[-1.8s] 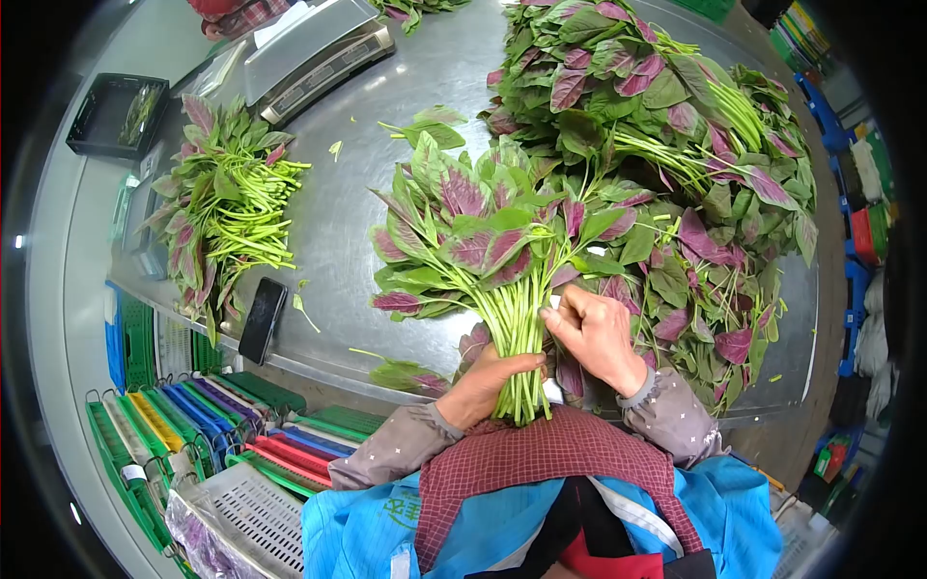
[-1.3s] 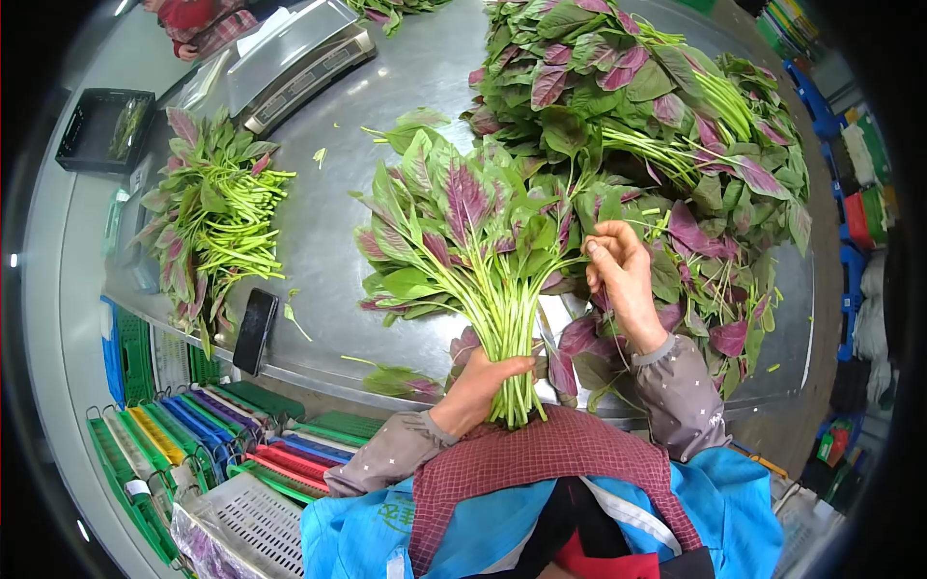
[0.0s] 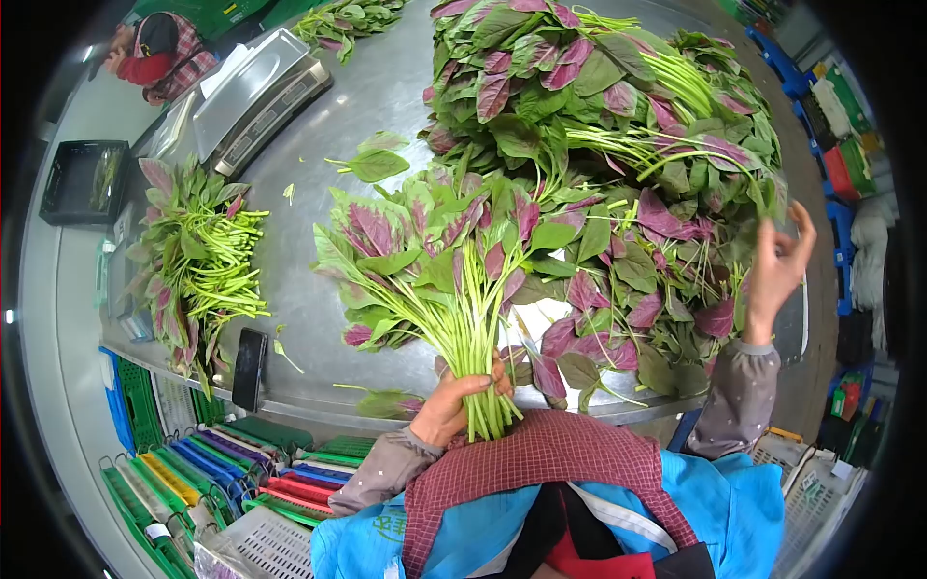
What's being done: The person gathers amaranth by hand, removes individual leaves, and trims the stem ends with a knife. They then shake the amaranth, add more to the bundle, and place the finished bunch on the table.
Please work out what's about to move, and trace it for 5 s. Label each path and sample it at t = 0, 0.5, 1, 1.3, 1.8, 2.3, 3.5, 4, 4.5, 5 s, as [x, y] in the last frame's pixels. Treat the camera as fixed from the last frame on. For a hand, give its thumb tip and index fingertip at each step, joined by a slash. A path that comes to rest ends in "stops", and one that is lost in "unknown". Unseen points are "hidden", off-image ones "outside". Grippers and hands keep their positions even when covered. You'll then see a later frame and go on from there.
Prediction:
left hand: [488, 381]/[496, 354] [500, 386]/[500, 359] [483, 384]/[488, 364] [484, 380]/[494, 361] [499, 376]/[499, 349] [491, 366]/[499, 349] [515, 383]/[516, 354] [520, 374]/[506, 349] [461, 357]/[484, 346] [479, 367]/[483, 343]
right hand: [767, 220]/[782, 203] [527, 243]/[541, 250] [636, 195]/[624, 206] [507, 318]/[512, 313] [603, 295]/[610, 275] [507, 342]/[516, 349] [536, 392]/[541, 393] [476, 371]/[492, 308] [509, 324]/[487, 331] [491, 351]/[482, 328]

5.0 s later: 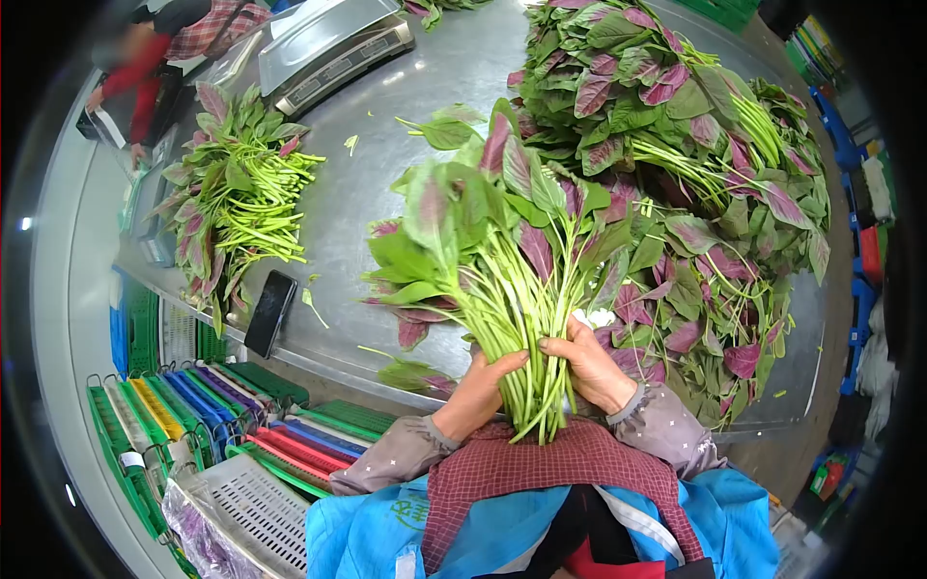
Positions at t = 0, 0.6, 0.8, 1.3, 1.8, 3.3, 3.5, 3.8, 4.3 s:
bunch of green and purple amaranth: [504, 268] [513, 278] [513, 264] [508, 244] [514, 250] [528, 273] [527, 257] [529, 261] [518, 255]
large purple amaranth leaf: hidden hidden hidden hidden hidden [625, 238] [636, 213] [662, 369] [750, 243]
left hand: [524, 357]/[530, 333] [528, 355]/[533, 336] [538, 362]/[539, 334] [540, 339]/[525, 310] [534, 348]/[510, 309] [570, 412]/[577, 384] [571, 388]/[573, 365] [570, 364]/[571, 344] [563, 359]/[561, 337]
right hand: [541, 342]/[534, 318] [542, 331]/[532, 318] [536, 335]/[528, 325] [539, 317]/[533, 296] [558, 311]/[535, 309] [572, 333]/[581, 321] [575, 318]/[580, 315] [589, 355]/[598, 346] [718, 305]/[694, 298]

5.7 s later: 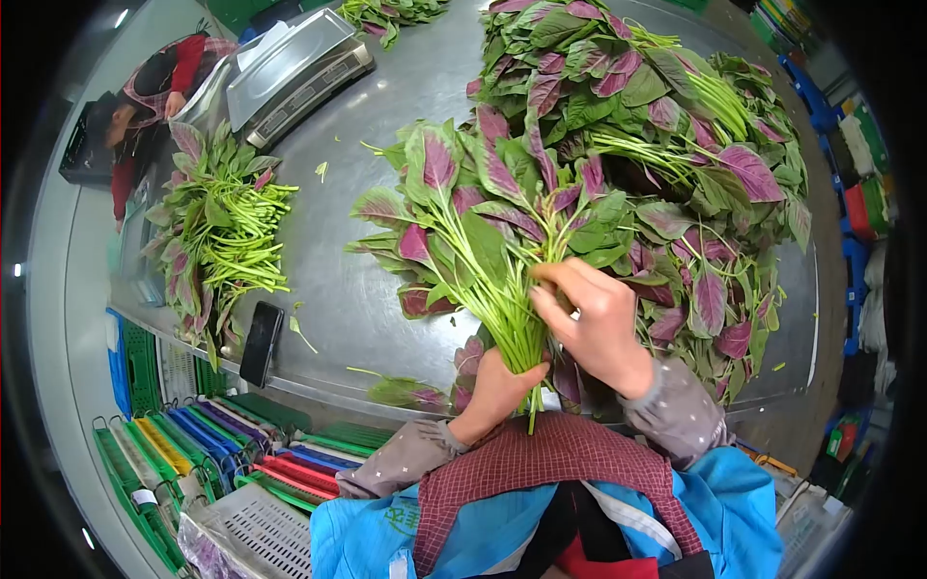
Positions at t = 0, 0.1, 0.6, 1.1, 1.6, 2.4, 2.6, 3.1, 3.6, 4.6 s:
bunch of green and purple amaranth: [492, 253] [486, 253] [486, 252] [490, 248] [494, 244] [486, 251] [487, 250] [471, 249] [484, 233] [504, 256]
large green amaranth leaf: hidden hidden hidden hidden hidden [486, 385] [538, 396] [783, 90] [760, 119] [705, 176]
left hand: [546, 364]/[542, 350] [541, 364]/[534, 349] [535, 355]/[534, 342] [532, 351]/[523, 337] [534, 353]/[517, 329] [521, 351]/[516, 340] [531, 345]/[527, 333] [526, 344]/[524, 320] [500, 351]/[513, 334] [541, 364]/[537, 339]
right hand: [544, 290]/[545, 276] [524, 283]/[527, 271] [564, 409]/[564, 405] [499, 318]/[503, 312] [502, 316]/[513, 312] [537, 433]/[552, 421] [556, 356]/[559, 336] [685, 237]/[659, 249] [505, 345]/[511, 301] [522, 333]/[526, 300]

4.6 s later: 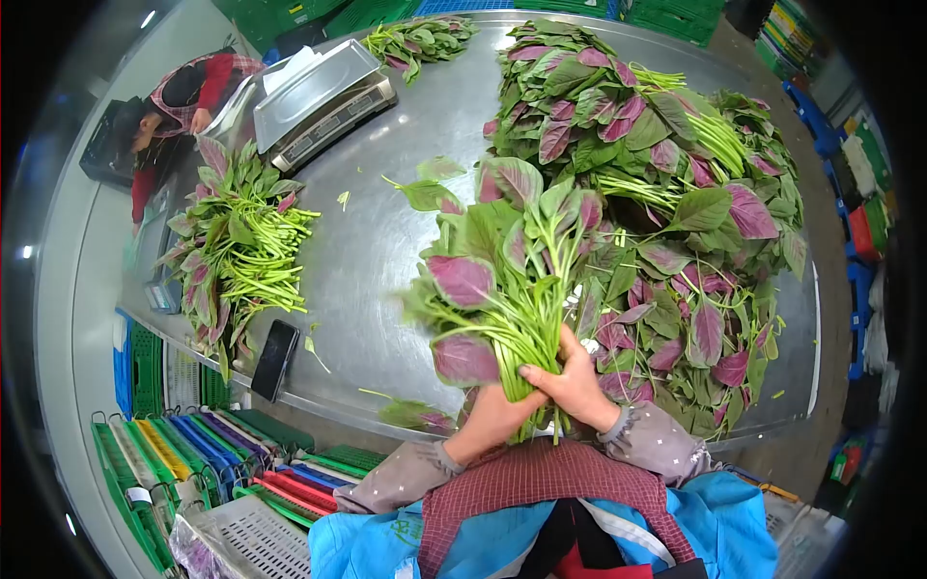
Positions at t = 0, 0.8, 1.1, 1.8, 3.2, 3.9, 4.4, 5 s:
bunch of green and purple amaranth: [514, 289] [521, 298] [505, 300] [325, 280] [375, 292] [392, 297] [425, 286] [179, 216]
dark-handled knife: hidden hidden hidden [530, 399] [441, 460] stops
left hand: [545, 390]/[542, 367] [529, 382]/[545, 377] [549, 390]/[556, 379] [387, 295]/[378, 280] [371, 323]/[366, 313] [379, 321]/[375, 313] [385, 295]/[382, 288] [233, 269]/[231, 265]
right hand: [529, 360]/[533, 330] [558, 342]/[533, 355] [541, 350]/[527, 368] [526, 394]/[521, 378] [482, 289]/[473, 273] [566, 258]/[567, 253] [632, 310]/[636, 309] [616, 312]/[621, 313]

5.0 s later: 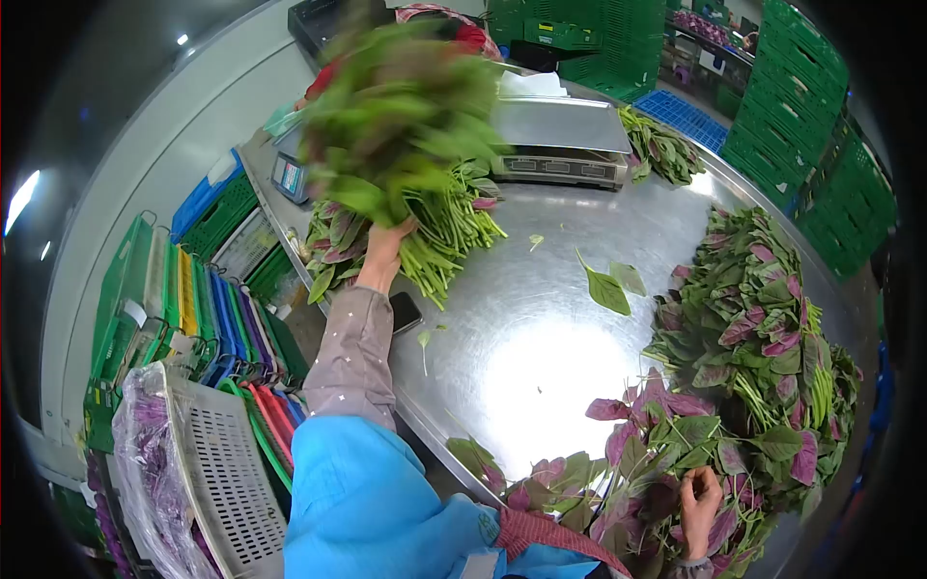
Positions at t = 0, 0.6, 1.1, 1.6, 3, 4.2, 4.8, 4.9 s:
bunch of green and purple amaranth: [398, 138] [357, 240] [376, 241] [418, 240] stops
bunch of green and purple amaranth: hidden hidden hidden [799, 339] [805, 313] [807, 327] [789, 329] [733, 349]
pile of loose amaranth leaves: [666, 478] [666, 478] [666, 478] [701, 530] [758, 557] stops
left hand: [409, 223]/[408, 217] [396, 257]/[392, 256] [395, 291]/[400, 269] [518, 306]/[510, 288] [598, 403]/[596, 393] [602, 423]/[602, 414] [678, 455]/[672, 432] [704, 459]/[705, 433]
right hand: [689, 479]/[691, 483] [682, 476]/[684, 479] [626, 506]/[643, 487] [636, 553]/[647, 534] [825, 354]/[830, 333] [826, 385]/[834, 364] [806, 406]/[817, 401] [753, 432]/[769, 423]

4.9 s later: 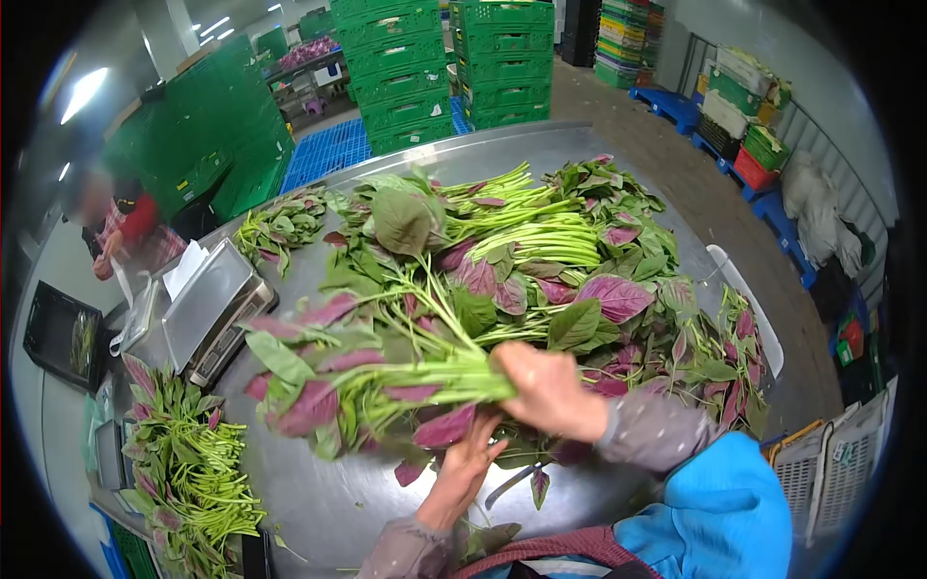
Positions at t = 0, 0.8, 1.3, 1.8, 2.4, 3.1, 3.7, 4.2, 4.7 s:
bunch of green and purple amaranth: [391, 369] [417, 403] [390, 412] [352, 479] [362, 487] [257, 499] [377, 478] [321, 479] [385, 462]
small handful of amaranth: [449, 217] [445, 222] [369, 238] [336, 433] hidden hidden hidden hidden hidden
single amaranth stalk: hidden hidden hidden [377, 278] [307, 331] [304, 369] [372, 443] hidden hidden
left hand: [485, 448]/[480, 415] [476, 418]/[469, 396] [464, 428]/[445, 400] [432, 511]/[428, 493] [416, 525]/[421, 506] [332, 508]/[325, 501] [440, 530]/[445, 514] [432, 518]/[424, 503] [429, 527]/[424, 516]
right hand: [502, 383]/[505, 364] [525, 232]/[506, 210] [494, 217]/[488, 197] [409, 476]/[410, 463] [359, 370]/[357, 351] [320, 378]/[324, 375] [375, 379]/[367, 393] [443, 555]/[429, 514] [481, 505]/[454, 521]

